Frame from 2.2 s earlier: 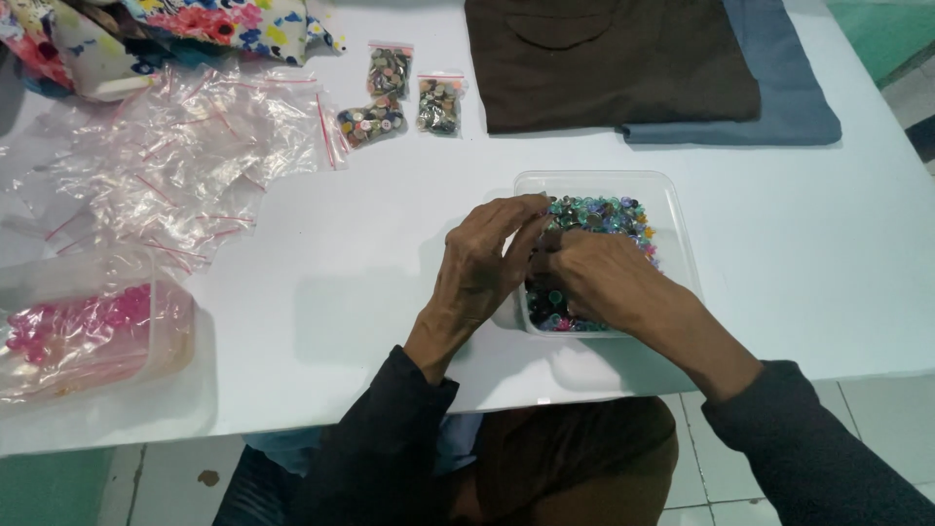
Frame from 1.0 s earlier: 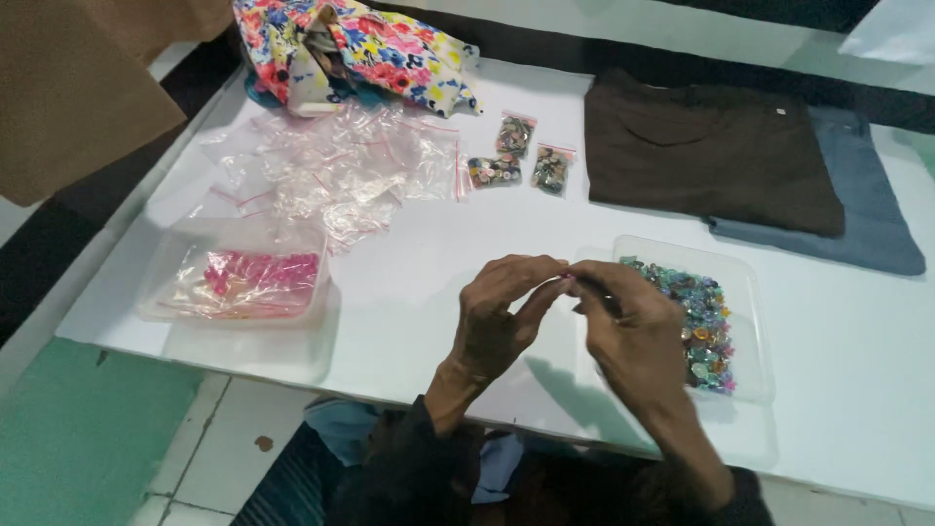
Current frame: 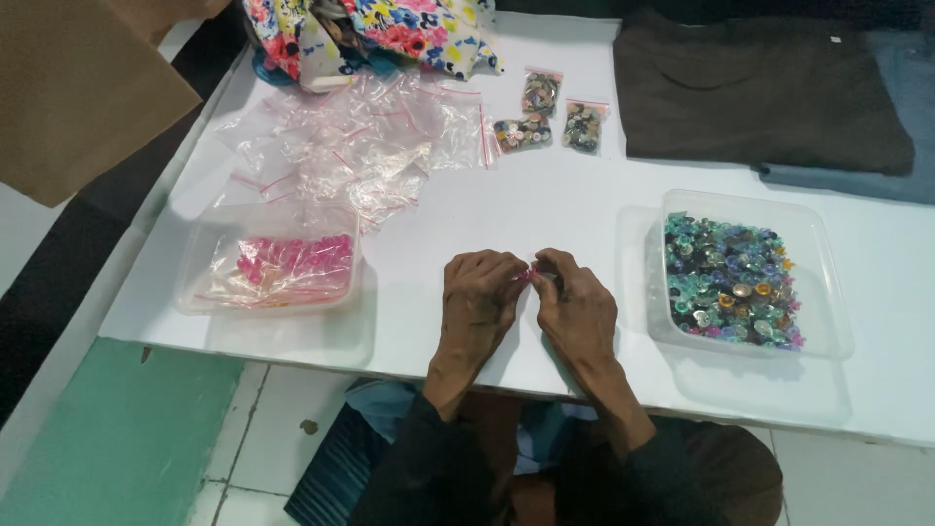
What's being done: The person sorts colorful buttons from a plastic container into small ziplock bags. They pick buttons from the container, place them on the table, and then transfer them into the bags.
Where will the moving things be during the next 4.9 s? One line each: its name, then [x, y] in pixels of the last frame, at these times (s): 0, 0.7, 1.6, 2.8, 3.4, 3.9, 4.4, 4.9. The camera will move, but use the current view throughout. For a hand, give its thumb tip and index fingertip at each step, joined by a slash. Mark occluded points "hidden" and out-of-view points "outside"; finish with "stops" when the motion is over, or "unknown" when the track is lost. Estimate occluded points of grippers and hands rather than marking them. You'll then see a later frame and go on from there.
left hand: [525, 283]/[528, 270] [543, 279]/[553, 257] [686, 302]/[711, 280] [716, 276]/[732, 281] [777, 317]/[785, 327] [782, 322]/[776, 313] [735, 281]/[755, 268] [717, 272]/[742, 263]
right hand: [533, 278]/[538, 257] [565, 297]/[560, 270] [785, 277]/[761, 267] [784, 318]/[783, 311] [833, 275]/[832, 279] [862, 293]/[845, 285] [775, 293]/[783, 259] [820, 304]/[805, 308]

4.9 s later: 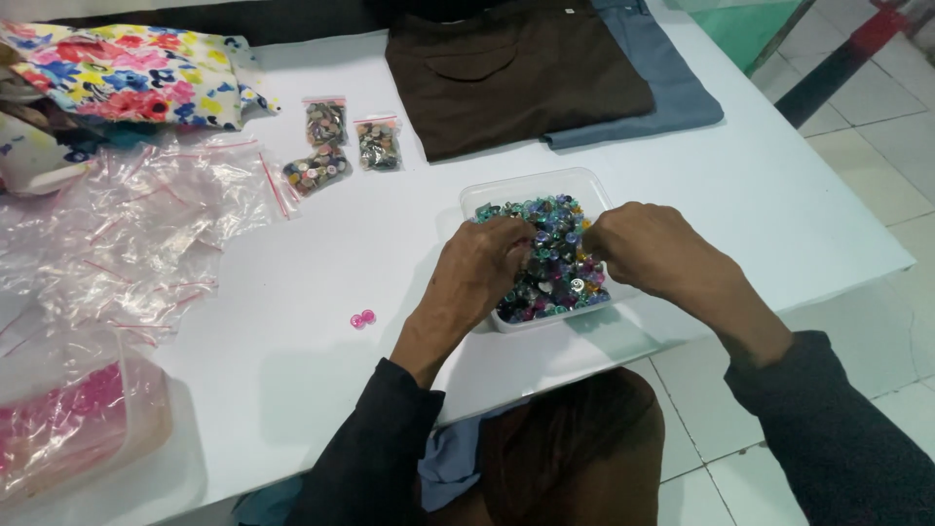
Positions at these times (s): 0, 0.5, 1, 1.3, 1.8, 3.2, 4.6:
pink translucent button: hidden [523, 244] [464, 274] [427, 293] [360, 327] hidden [355, 329]
left hand: [523, 252]/[538, 237] [523, 252]/[535, 234] [534, 258]/[535, 237] [521, 253]/[528, 241] [352, 336]/[351, 324] [405, 322]/[397, 310] [537, 257]/[544, 241]
right hand: [612, 249]/[604, 256] [581, 275]/[580, 267] [556, 251]/[545, 235] [535, 251]/[528, 235] [378, 332]/[368, 323] [483, 310]/[468, 297] [582, 251]/[576, 245]

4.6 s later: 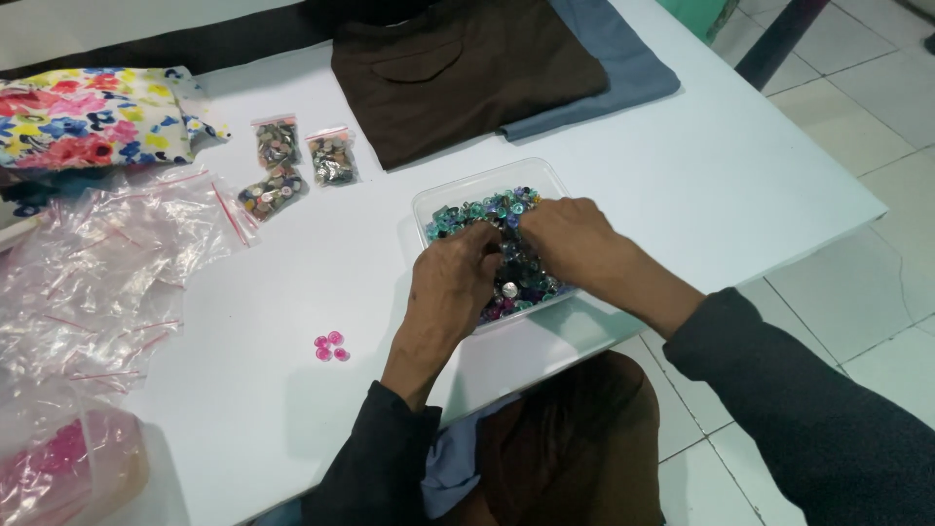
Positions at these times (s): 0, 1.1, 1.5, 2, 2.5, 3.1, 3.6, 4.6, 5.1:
pink translucent button: hidden hidden [542, 201] [453, 272] [355, 349] [343, 359] stops
left hand: [496, 259]/[500, 242] [531, 269]/[533, 269] [524, 230]/[531, 217] [511, 227]/[515, 211] [318, 369]/[312, 357] [316, 379]/[297, 359] [314, 386]/[292, 360] [505, 280]/[502, 278] [481, 264]/[497, 253]
right hand: [544, 245]/[538, 240] [557, 209]/[543, 201] [546, 204]/[535, 182] [521, 218]/[514, 194] [350, 357]/[336, 357] [330, 371]/[329, 343] [331, 374]/[333, 333] [539, 260]/[536, 266] [528, 258]/[522, 255]

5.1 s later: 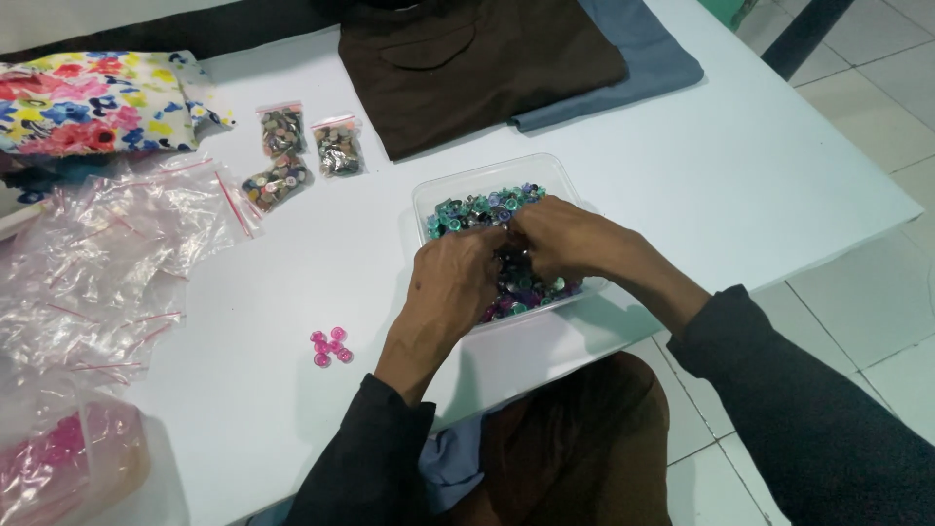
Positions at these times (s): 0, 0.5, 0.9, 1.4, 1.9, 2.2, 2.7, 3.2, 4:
left hand: [486, 262]/[503, 250] [499, 251]/[502, 225] [492, 257]/[502, 234] [500, 277]/[508, 265] [496, 266]/[506, 237] [506, 259]/[514, 230] [501, 264]/[507, 249] [512, 271]/[513, 242] [499, 271]/[507, 231]
right hand: [535, 256]/[530, 253] [521, 221]/[509, 219] [543, 263]/[535, 244] [554, 253]/[553, 256] [534, 244]/[530, 246] [527, 251]/[514, 250] [564, 270]/[564, 259] [530, 251]/[525, 253] [554, 267]/[555, 253]

